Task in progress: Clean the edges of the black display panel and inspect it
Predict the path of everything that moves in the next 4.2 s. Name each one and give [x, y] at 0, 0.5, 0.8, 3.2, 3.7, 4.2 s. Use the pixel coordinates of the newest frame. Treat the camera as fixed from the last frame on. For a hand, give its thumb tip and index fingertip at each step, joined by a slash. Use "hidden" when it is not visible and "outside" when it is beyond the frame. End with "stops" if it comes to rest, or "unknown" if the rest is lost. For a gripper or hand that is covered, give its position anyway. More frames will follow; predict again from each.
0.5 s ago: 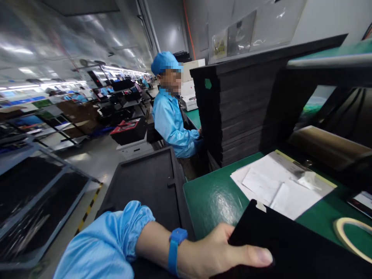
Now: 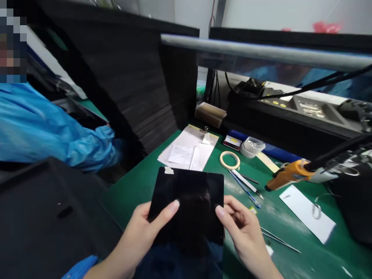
black display panel: [187, 221] [189, 220] [191, 214] [175, 214] [180, 215] [188, 221]
left hand: [184, 198]/[181, 206] [176, 200]/[181, 199] [174, 195]/[182, 200] [174, 187]/[178, 191] [186, 203]/[178, 198] [190, 222]/[186, 220]
right hand: [217, 205]/[211, 212] [214, 204]/[207, 199] [212, 202]/[213, 192] unknown

